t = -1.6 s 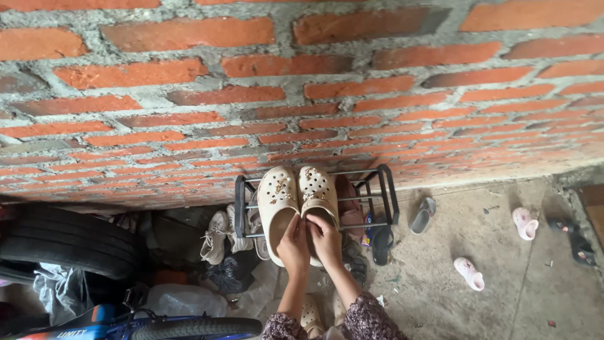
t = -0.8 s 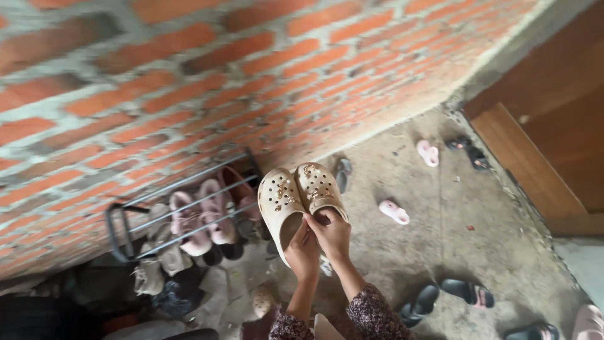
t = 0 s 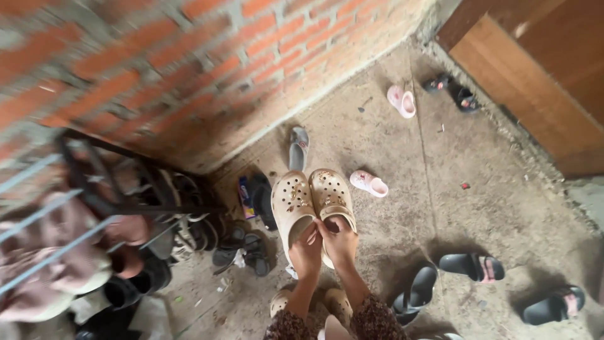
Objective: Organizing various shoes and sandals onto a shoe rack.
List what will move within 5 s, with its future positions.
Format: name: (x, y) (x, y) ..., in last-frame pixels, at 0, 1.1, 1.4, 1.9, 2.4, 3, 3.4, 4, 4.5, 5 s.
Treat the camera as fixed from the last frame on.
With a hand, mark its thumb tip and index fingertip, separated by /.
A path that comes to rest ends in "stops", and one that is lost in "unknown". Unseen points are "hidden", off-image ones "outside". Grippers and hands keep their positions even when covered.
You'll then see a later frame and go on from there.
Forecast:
cream clog with charms: (332, 204) (321, 198) (320, 206) stops
pink lace-up sneaker: (24, 269) (24, 269) (24, 269) (24, 269) (24, 269) (24, 269) (24, 269) (24, 269) (24, 269) (9, 273)
pink lace-up sneaker: (74, 244) (74, 244) (74, 244) (74, 244) (74, 244) (74, 244) (74, 244) (74, 244) (74, 244) (59, 238)
left hand: (317, 230)/(312, 221) (313, 219)/(310, 209) (293, 216)/(287, 203) (210, 254)/(188, 246) (187, 254)/(158, 248) outside outside outside outside outside
right hand: (317, 222)/(327, 222) (311, 209)/(317, 209) (299, 214)/(306, 205) (212, 248)/(204, 228) (197, 249)/(183, 231) outside outside outside outside outside/(1, 318)

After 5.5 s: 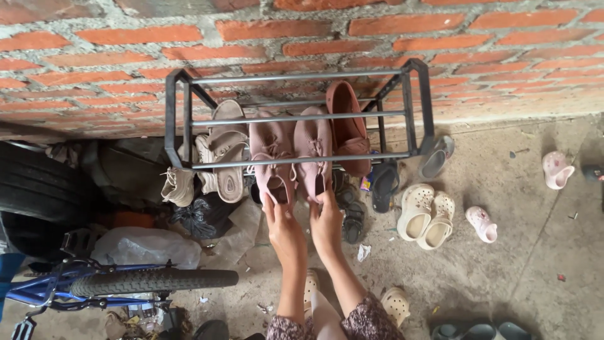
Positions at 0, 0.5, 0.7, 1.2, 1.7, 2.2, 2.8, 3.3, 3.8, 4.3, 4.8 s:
pink lace-up sneaker: (271, 159) (290, 202) (304, 224) (346, 239) (416, 242) (453, 256) (433, 253) (436, 259) stops
pink lace-up sneaker: (313, 153) (332, 194) (344, 217) (378, 240) (444, 256) (467, 275) (445, 271) (451, 276) stops
left hand: (286, 210)/(283, 199) (317, 268)/(318, 264) (334, 296)/(335, 292) (375, 311)/(374, 306) (440, 300)/(438, 298) (462, 295)/(462, 294) (436, 280)/(434, 281) (437, 287)/(438, 269) (460, 295)/(460, 274) (448, 280)/(437, 254) (394, 286)/(373, 259)
right hand: (312, 199)/(320, 191) (339, 253)/(346, 248) (353, 277)/(363, 278) (389, 298)/(399, 298) (456, 306)/(466, 308) (470, 306)/(486, 303) (446, 290)/(451, 293) (443, 289)/(448, 284) (466, 294)/(485, 287) (448, 276)/(466, 259) (393, 278)/(410, 254)

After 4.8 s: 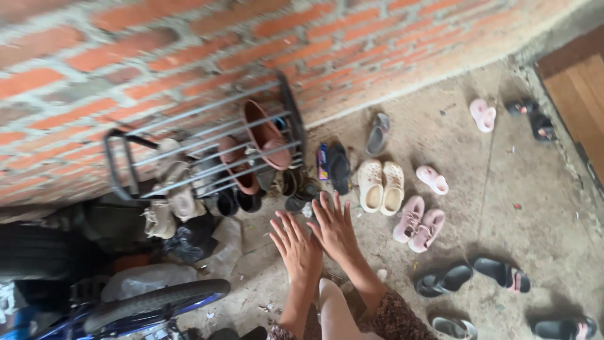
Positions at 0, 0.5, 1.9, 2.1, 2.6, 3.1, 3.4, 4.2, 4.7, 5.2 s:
taupe strappy sandal: (176, 179) (176, 179) (176, 179) (152, 169) (160, 172) (172, 172) (189, 174) (262, 199) (327, 207) (391, 236)
left hand: (311, 230)/(287, 213) (253, 258)/(225, 242) (158, 204)/(145, 203) (159, 202)/(147, 202) (166, 206)/(158, 202) (184, 210)/(175, 206) (202, 213)/(193, 207) (275, 241)/(265, 235) (324, 260)/(313, 247) (370, 294)/(361, 275)
right hand: (309, 224)/(316, 200) (257, 250)/(256, 223) (168, 202)/(168, 181) (169, 201)/(174, 180) (181, 200)/(183, 181) (194, 202)/(192, 181) (213, 205)/(211, 183) (285, 233)/(283, 212) (342, 257)/(348, 232) (395, 301)/(411, 275)

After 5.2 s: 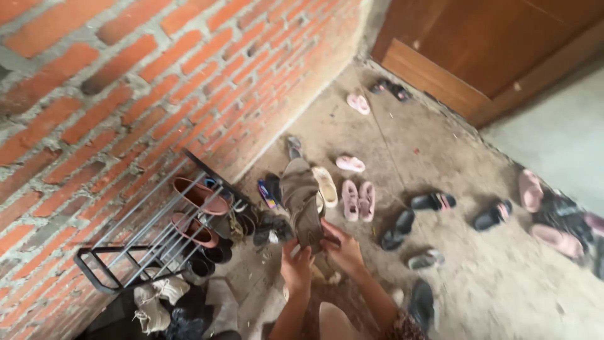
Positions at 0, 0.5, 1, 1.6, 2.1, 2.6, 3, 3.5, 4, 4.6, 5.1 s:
taupe strappy sandal: (302, 201) (344, 191) (390, 193) (418, 187) (412, 185) (404, 194) (401, 199) (412, 197) stops
left hand: (308, 249)/(298, 240) (340, 239)/(332, 229) (380, 239)/(372, 227) (403, 225)/(398, 216) (394, 213)/(390, 206) (389, 217)/(386, 211) (387, 222)/(384, 216) (395, 214)/(392, 206) (401, 204)/(400, 191) (437, 228)/(426, 195) (471, 281)/(438, 238)
right hand: (323, 242)/(325, 218) (358, 237)/(362, 213) (400, 238)/(407, 215) (420, 225)/(428, 208) (408, 210)/(417, 200) (399, 216)/(406, 208) (397, 220)/(402, 212) (396, 215)/(403, 207) (404, 205)/(414, 192) (439, 220)/(454, 196) (466, 270)/(472, 239)

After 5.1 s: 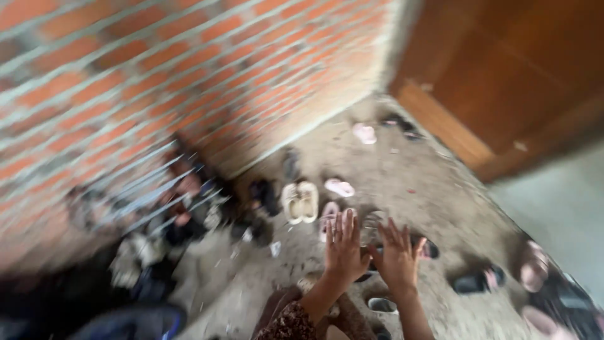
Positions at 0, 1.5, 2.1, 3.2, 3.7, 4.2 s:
reddish-brown loafer: (202, 154) (202, 154) (202, 154) (199, 151) (200, 156) (209, 174)
left hand: (367, 251)/(353, 216) (224, 224)/(202, 206) (218, 191)/(200, 183) (208, 170)/(197, 168) (210, 175)/(200, 173) (218, 191)/(204, 190)
right hand: (365, 243)/(377, 222) (221, 217)/(220, 199) (213, 178)/(215, 164) (213, 164)/(215, 151) (217, 170)/(216, 157) (223, 185)/(224, 172)

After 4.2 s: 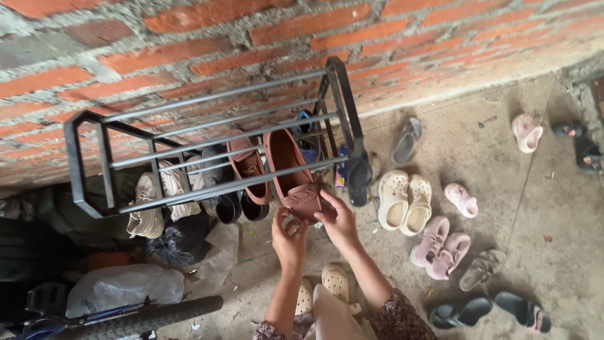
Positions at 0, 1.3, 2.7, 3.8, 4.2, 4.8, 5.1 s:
reddish-brown loafer: (293, 177) (349, 221) (342, 206) stops
reddish-brown loafer: (249, 167) (249, 167) (249, 167) (249, 167) (249, 167) (235, 170) (234, 172)
left hand: (305, 220)/(283, 207) (362, 264)/(349, 248) (368, 237)/(358, 213) (261, 231)/(236, 217) (247, 216)/(225, 206) (241, 196)/(228, 192) (237, 198)/(231, 194)
right hand: (315, 213)/(322, 190) (370, 259)/(377, 244) (371, 237)/(381, 217) (260, 229)/(259, 205) (248, 215)/(250, 190) (251, 197)/(254, 178) (254, 202)/(253, 179)

